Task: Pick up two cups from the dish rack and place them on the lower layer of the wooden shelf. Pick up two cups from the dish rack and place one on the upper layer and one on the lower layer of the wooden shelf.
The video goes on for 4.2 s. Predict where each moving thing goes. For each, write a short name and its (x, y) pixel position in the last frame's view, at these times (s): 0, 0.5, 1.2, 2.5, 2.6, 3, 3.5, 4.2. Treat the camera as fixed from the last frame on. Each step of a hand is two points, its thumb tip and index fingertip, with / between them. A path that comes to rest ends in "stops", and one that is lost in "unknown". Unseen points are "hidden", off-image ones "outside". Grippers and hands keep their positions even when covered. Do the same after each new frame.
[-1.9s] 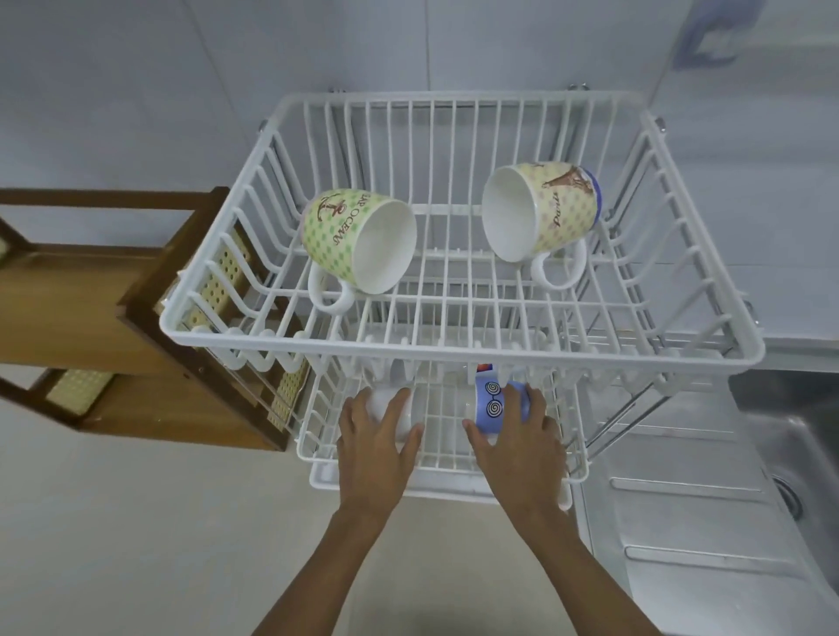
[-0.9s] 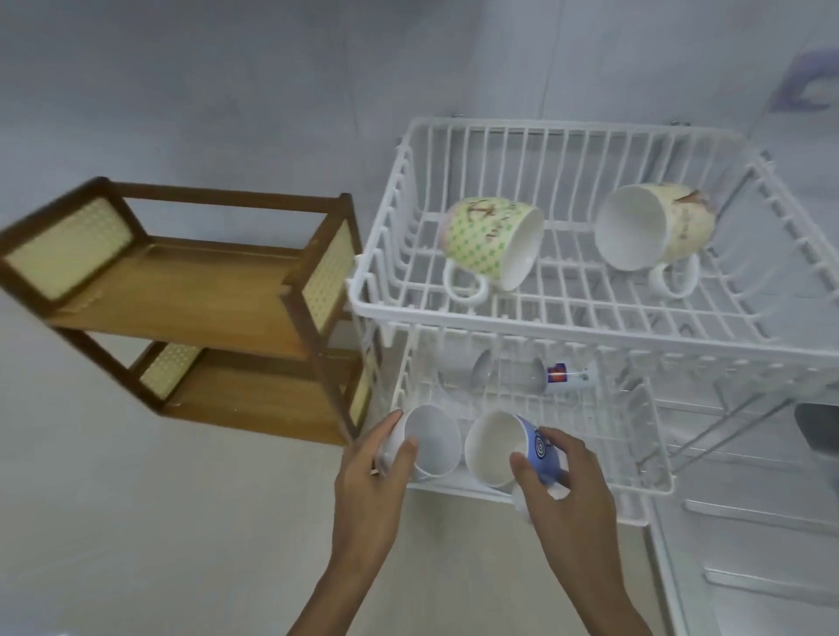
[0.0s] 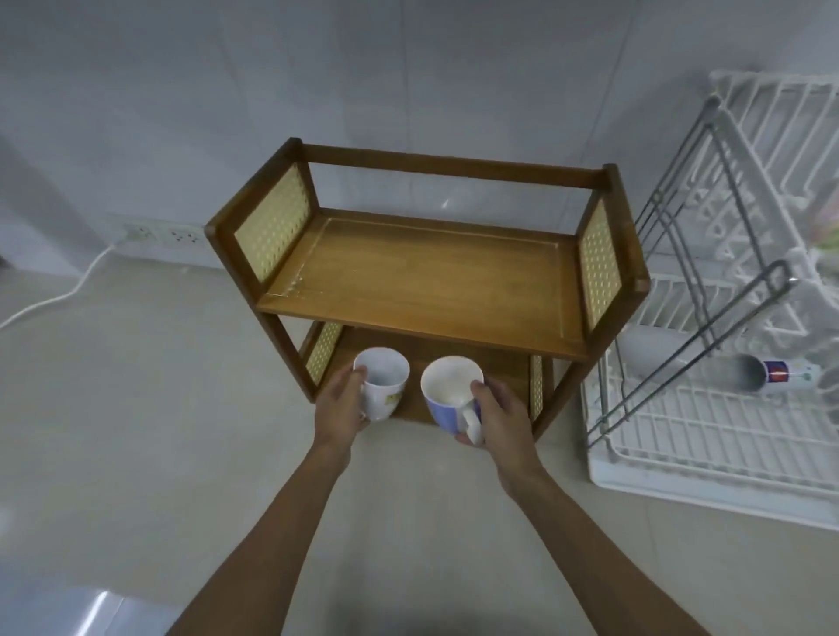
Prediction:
small white cup with yellow label: (380, 383) (380, 365) (373, 362) (367, 359) stops
blue and white mug: (452, 392) (440, 374) (431, 368) (440, 371) stops
large white mug with yellow label: (652, 353) (652, 353) (652, 353) (652, 353) (652, 353) (652, 353) (675, 352) (691, 464)
small white mug with red and blue logo: (779, 374) (779, 374) (779, 374) (779, 374) (779, 374) (779, 374) (783, 372) (759, 462)
left hand: (361, 367)/(362, 360) (357, 343)/(363, 340) (353, 337)/(354, 332) (785, 434)/(752, 398) (752, 409)/(724, 375) unknown
right hand: (472, 385)/(470, 379) (464, 360)/(453, 370) (455, 359)/(445, 365) outside outside unknown

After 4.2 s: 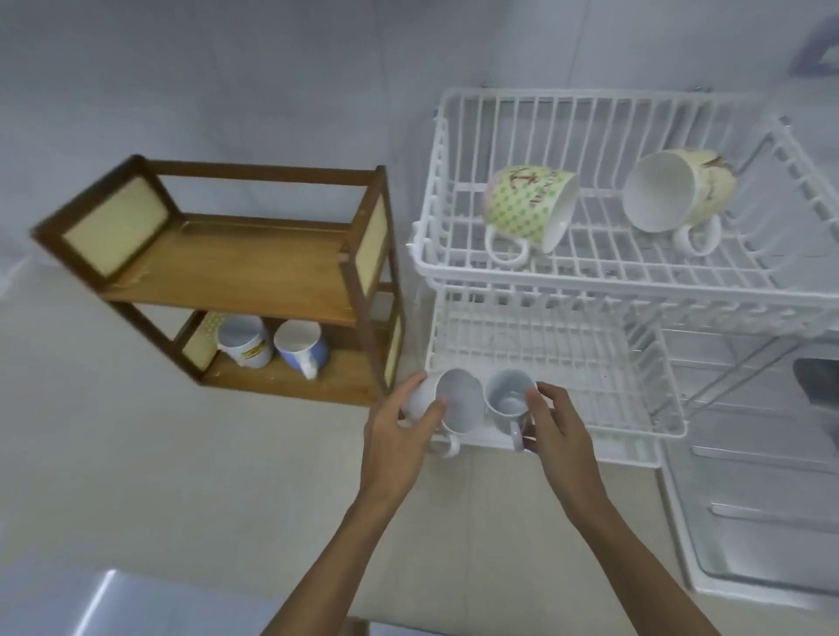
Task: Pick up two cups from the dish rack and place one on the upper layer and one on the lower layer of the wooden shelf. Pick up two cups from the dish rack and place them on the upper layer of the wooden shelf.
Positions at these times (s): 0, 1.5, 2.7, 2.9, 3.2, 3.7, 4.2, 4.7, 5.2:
large white mug with yellow label: (447, 403) (186, 218) (176, 219) stops
small white mug with red and blue logo: (511, 400) (335, 363) (341, 358) stops
green patterned mug with anchor: (531, 207) (531, 207) (531, 207) (531, 207) (531, 207) (546, 202) (546, 202) (473, 121) (222, 229)
cream patterned mug with Eiffel Tower: (678, 190) (678, 190) (678, 190) (678, 190) (678, 190) (682, 192) (653, 183) (616, 102) (267, 207)
left hand: (442, 398)/(428, 373) (146, 185)/(160, 201) (214, 243)/(194, 213) (362, 226)/(349, 181) (580, 209)/(557, 151) (579, 205)/(572, 162) (571, 231)/(576, 152) (444, 51)/(456, 55) (173, 192)/(192, 193)
right hand: (532, 390)/(523, 388) (339, 354)/(342, 360) (334, 365)/(363, 329) (430, 353)/(464, 300) (692, 263)/(755, 199) (708, 192)/(736, 154) (657, 196)/(680, 138) (664, 60)/(653, 62) (247, 188)/(264, 186)

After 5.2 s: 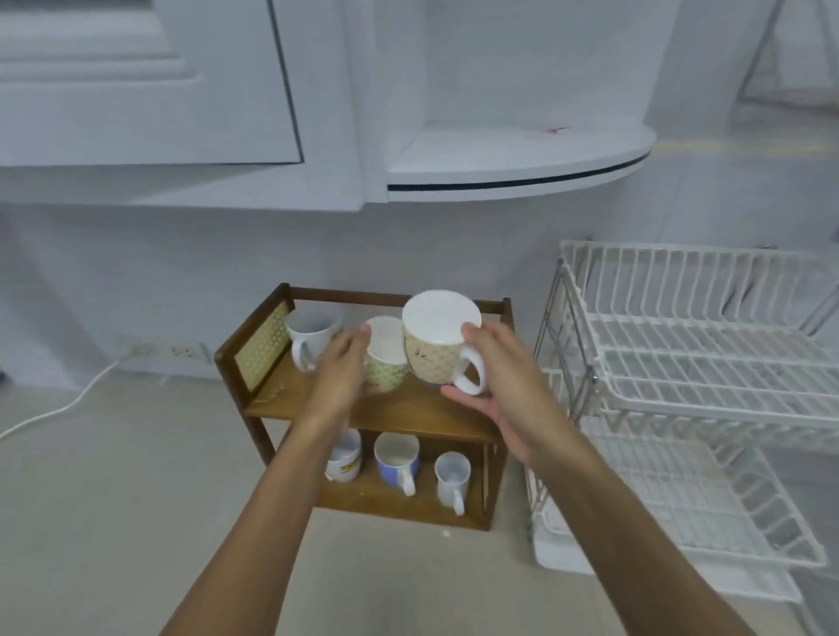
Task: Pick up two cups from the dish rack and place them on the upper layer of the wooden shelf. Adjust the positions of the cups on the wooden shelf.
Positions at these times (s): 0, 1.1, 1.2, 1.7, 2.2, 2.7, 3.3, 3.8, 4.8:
large white mug with yellow label: (313, 337) (313, 337) (313, 337) (313, 337) (316, 332) (309, 348) stops
cream patterned mug with Eiffel Tower: (440, 337) (448, 365) stops
left hand: (363, 324)/(368, 324) (365, 332)/(365, 336) (367, 332)/(366, 338) (319, 357)/(301, 346) (302, 351)/(305, 354) (291, 367)/(297, 371) (347, 404)/(330, 375) (359, 384)/(362, 364) (424, 387)/(420, 357)
right hand: (466, 330)/(461, 325) (465, 358)/(476, 349) (461, 360)/(478, 348) (342, 365)/(358, 332) (317, 342)/(329, 318) (309, 361)/(323, 332) (370, 383)/(390, 353) (382, 384)/(394, 349) (458, 411)/(481, 363)

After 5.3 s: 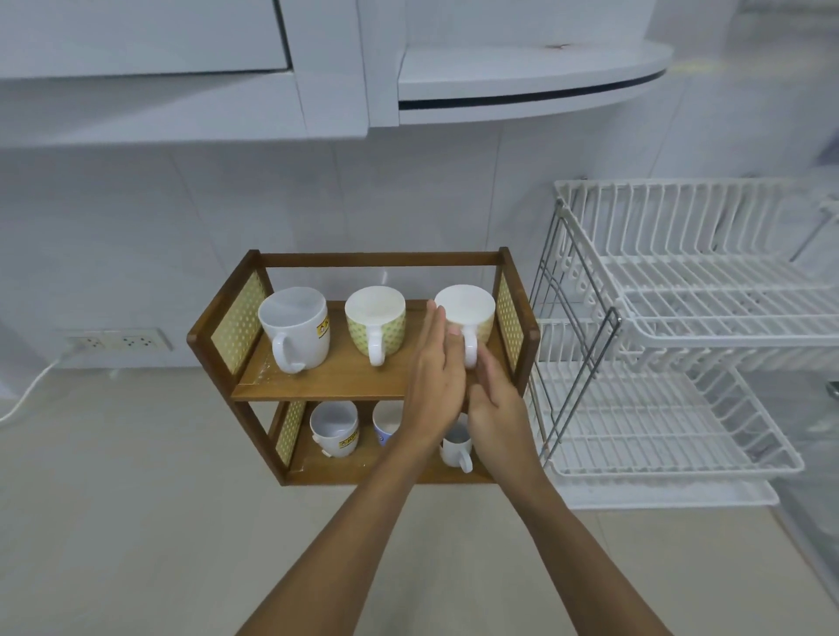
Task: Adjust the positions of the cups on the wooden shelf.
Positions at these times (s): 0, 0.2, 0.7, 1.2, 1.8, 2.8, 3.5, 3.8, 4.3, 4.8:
small white mug with red and blue logo: (456, 443) (456, 443) (456, 443) (456, 443) (456, 443) (456, 443) (456, 443) (456, 443) (458, 425) (458, 423)
left hand: (450, 327)/(438, 301) (451, 328)/(439, 302) (370, 462)/(372, 443) (308, 432)/(319, 422) (313, 441)/(321, 427) (378, 428)/(380, 409) (375, 438)/(381, 424) (437, 446)/(436, 432) (451, 424)/(460, 417) (453, 422)/(452, 403)
right hand: (473, 383)/(471, 335) (476, 384)/(472, 335) (426, 479)/(419, 440) (345, 462)/(334, 439) (344, 442)/(343, 419) (401, 486)/(408, 442) (420, 489)/(424, 441) (476, 499)/(483, 456) (452, 482)/(464, 439) (446, 469)/(460, 434)

